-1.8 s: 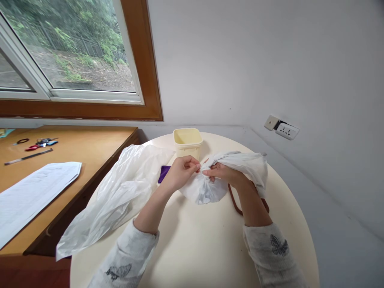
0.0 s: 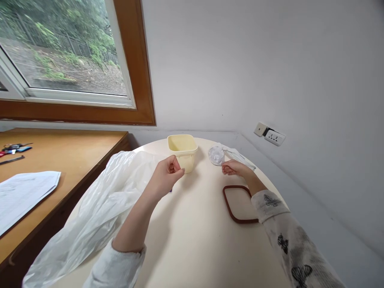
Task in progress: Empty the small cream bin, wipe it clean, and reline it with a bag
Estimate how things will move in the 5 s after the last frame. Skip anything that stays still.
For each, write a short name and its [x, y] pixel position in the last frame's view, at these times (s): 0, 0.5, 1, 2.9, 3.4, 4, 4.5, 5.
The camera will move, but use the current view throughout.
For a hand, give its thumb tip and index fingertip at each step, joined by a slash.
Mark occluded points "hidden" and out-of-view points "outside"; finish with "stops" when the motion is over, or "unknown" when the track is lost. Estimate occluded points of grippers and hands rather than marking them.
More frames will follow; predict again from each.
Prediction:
purple cloth: [161, 186] [161, 186] [161, 186] [166, 184] [166, 184] [174, 191] [184, 194] [202, 168]
left hand: [185, 170]/[177, 173] [184, 165]/[175, 169] [174, 169]/[166, 172] [166, 181]/[164, 179] [164, 183]/[161, 181] [177, 176]/[178, 183] [188, 179]/[187, 185] [169, 167]/[166, 156]
right hand: [221, 164]/[222, 168] [218, 165]/[217, 166] [232, 178]/[232, 181] [206, 213]/[216, 218] [206, 213]/[215, 219] [189, 212]/[193, 192] [187, 189]/[184, 181] [206, 166]/[203, 164]

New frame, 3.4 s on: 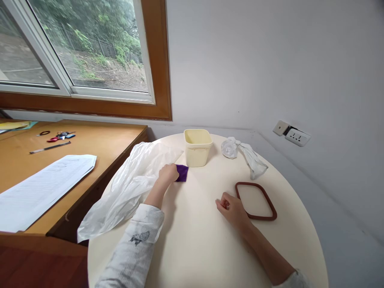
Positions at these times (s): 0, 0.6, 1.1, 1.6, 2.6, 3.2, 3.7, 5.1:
purple cloth: [181, 173] [190, 176] [199, 180] [216, 160] [215, 165] [217, 170] [219, 172] [240, 167]
small cream bin: [197, 147] [197, 147] [197, 147] [197, 147] [200, 152] [202, 155] [202, 160] [209, 165]
left hand: [179, 172]/[176, 170] [193, 164]/[193, 171] [203, 167]/[202, 173] [186, 156]/[183, 146] [189, 152]/[187, 149] [195, 169]/[187, 146] [196, 174]/[186, 146] [200, 185]/[198, 146]
right hand: [218, 202]/[227, 208] [202, 198]/[206, 181] [202, 177]/[198, 171] [219, 159]/[216, 157] [216, 163]/[214, 161] [220, 166]/[217, 164] [221, 167]/[219, 165] [244, 161]/[247, 156]

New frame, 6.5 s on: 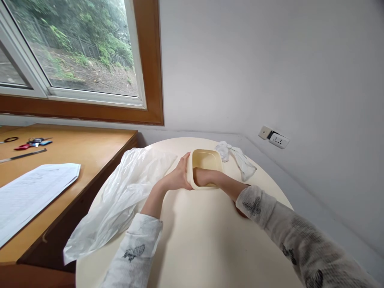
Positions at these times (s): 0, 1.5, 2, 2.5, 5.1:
small cream bin: [205, 167] [211, 171] [217, 175] [216, 175] [219, 176]
left hand: [194, 189]/[191, 151] [197, 191]/[199, 154] [202, 193]/[209, 157] [200, 191]/[209, 158] [210, 192]/[209, 166]
right hand: [194, 187]/[192, 183] [216, 187]/[214, 193] unknown

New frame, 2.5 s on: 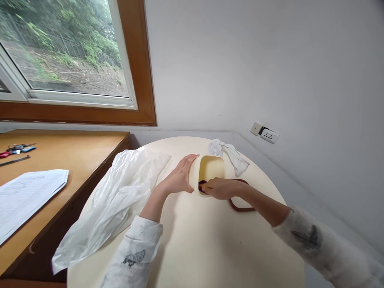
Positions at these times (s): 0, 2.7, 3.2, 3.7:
purple cloth: [202, 186] hidden [207, 184] [194, 169]
small cream bin: [208, 173] [211, 173] [207, 169] [206, 164]
left hand: [193, 189]/[200, 156] [204, 189]/[201, 164] [201, 189]/[191, 154] [202, 183]/[185, 159]

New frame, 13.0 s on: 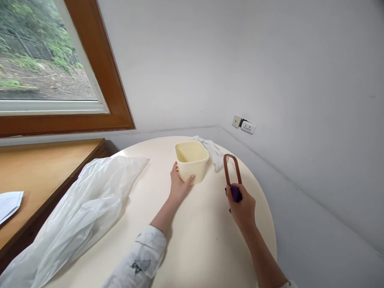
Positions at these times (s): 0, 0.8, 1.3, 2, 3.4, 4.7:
purple cloth: [235, 194] [195, 226] [177, 218] [160, 202] [168, 215] [175, 206]
small cream bin: [192, 161] [204, 158] stops
brown bin rim ring: [233, 174] [181, 195] [158, 209] [170, 220] [165, 243] [162, 218]
left hand: [194, 175]/[178, 162] [159, 191]/[169, 198] [144, 197]/[146, 204] [158, 202]/[155, 215] [158, 203]/[157, 217] [142, 198]/[143, 211]
right hand: [228, 189]/[229, 189] [189, 220]/[187, 220] [171, 204]/[171, 215] [165, 211]/[157, 197] [172, 209]/[164, 208] [177, 200]/[174, 197]

